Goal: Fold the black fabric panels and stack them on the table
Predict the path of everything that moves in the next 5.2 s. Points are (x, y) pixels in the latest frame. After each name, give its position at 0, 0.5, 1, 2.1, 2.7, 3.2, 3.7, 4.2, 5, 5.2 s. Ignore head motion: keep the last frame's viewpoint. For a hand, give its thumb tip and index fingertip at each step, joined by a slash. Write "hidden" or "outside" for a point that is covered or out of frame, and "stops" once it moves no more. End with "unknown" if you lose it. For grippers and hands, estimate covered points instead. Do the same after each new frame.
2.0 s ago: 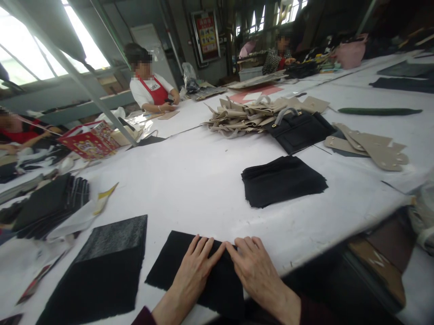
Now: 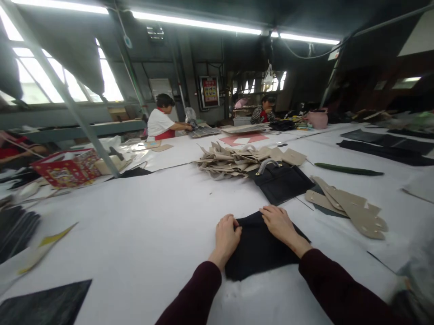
black fabric panel: (263, 243) (268, 235) stops
black fabric panel: (46, 307) (46, 307) outside hidden hidden outside outside outside outside outside
left hand: (239, 229)/(239, 227) (180, 272)/(180, 266) outside unknown

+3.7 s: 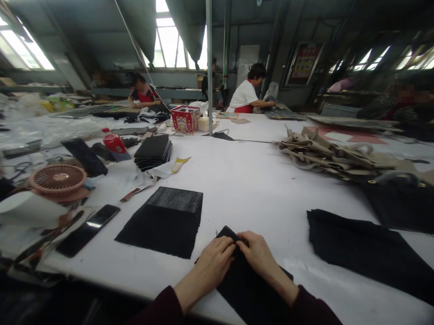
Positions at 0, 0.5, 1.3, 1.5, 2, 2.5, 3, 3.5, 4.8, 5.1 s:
black fabric panel: (244, 279) (244, 273) (241, 259) (240, 258) (240, 259) (242, 265) (246, 271) (249, 276) (257, 280) (260, 281)
left hand: (230, 259)/(239, 250) (230, 248)/(235, 232) (231, 243)/(232, 227) (231, 243)/(232, 227) (227, 239)/(226, 224) (224, 235)/(231, 223) (224, 236)/(235, 225) (228, 240)/(240, 230) (246, 254)/(263, 248) (249, 256)/(266, 252)
right hand: (240, 241)/(234, 238) (241, 242)/(234, 231) (238, 243)/(231, 232) (238, 243)/(232, 232) (239, 242)/(232, 232) (238, 234)/(231, 226) (246, 240)/(238, 232) (254, 248)/(245, 240) (281, 271)/(271, 261) (285, 275)/(274, 264)

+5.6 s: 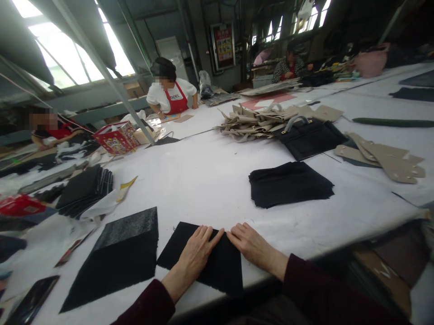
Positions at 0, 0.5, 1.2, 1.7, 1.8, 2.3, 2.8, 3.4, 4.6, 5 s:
black fabric panel: (205, 257) (204, 258) (205, 259) (205, 259) (205, 259) (205, 258) (206, 256) (214, 260) (281, 234) (286, 189)
left hand: (207, 243)/(224, 230) (212, 244)/(227, 231) (213, 246)/(230, 232) (211, 246)/(230, 232) (211, 246)/(230, 232) (190, 244)/(207, 228) (195, 230)/(193, 230) (200, 236)/(214, 227) (252, 212)/(253, 215) (266, 177)/(267, 176)
right hand: (235, 240)/(227, 236) (236, 241)/(231, 237) (247, 241)/(233, 227) (249, 251)/(238, 238) (251, 250)/(240, 239) (246, 249)/(234, 235) (234, 236)/(225, 229) (231, 230)/(221, 222) (294, 212)/(283, 207) (290, 168)/(284, 163)

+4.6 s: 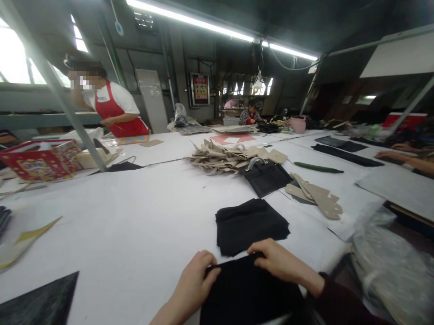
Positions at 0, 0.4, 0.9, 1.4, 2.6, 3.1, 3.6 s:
black fabric panel: (248, 291) (251, 227) (231, 223) stops
black fabric panel: (42, 305) (42, 305) (42, 305) outside outside hidden hidden
left hand: (216, 269)/(216, 272) (232, 217)/(233, 216) (207, 237)/(203, 229) outside outside unknown
right hand: (259, 262)/(248, 256) (253, 206)/(248, 201) unknown

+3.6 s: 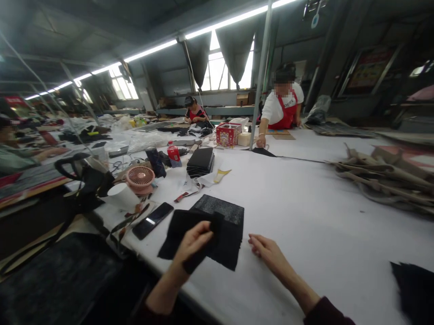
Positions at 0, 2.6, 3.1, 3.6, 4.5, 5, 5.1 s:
black fabric panel: hidden hidden hidden (276, 267) (295, 307) (292, 302) (292, 302)

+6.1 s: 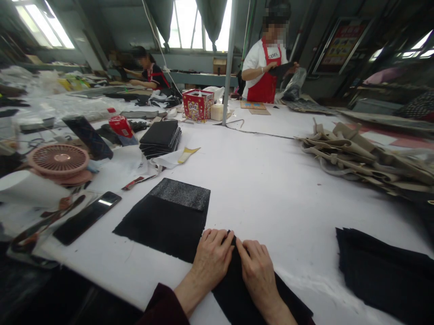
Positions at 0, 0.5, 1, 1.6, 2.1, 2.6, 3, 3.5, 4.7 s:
black fabric panel: (248, 288) (241, 282) (239, 239) (248, 268) (251, 285) (254, 288) (255, 287) (254, 284) (252, 285)
left hand: (231, 246)/(236, 233) (231, 251)/(242, 241) (226, 232)/(246, 227) (235, 233)/(247, 224) (240, 237)/(245, 225) (243, 239)/(247, 227) (238, 244)/(250, 231) (248, 253)/(259, 240) (255, 263)/(270, 256)
right hand: (243, 252)/(235, 239) (245, 253)/(236, 241) (251, 234)/(245, 229) (261, 242)/(250, 239) (259, 245)/(249, 237) (259, 249)/(251, 239) (263, 253)/(254, 243) (274, 266)/(263, 255) (288, 283)/(276, 270)

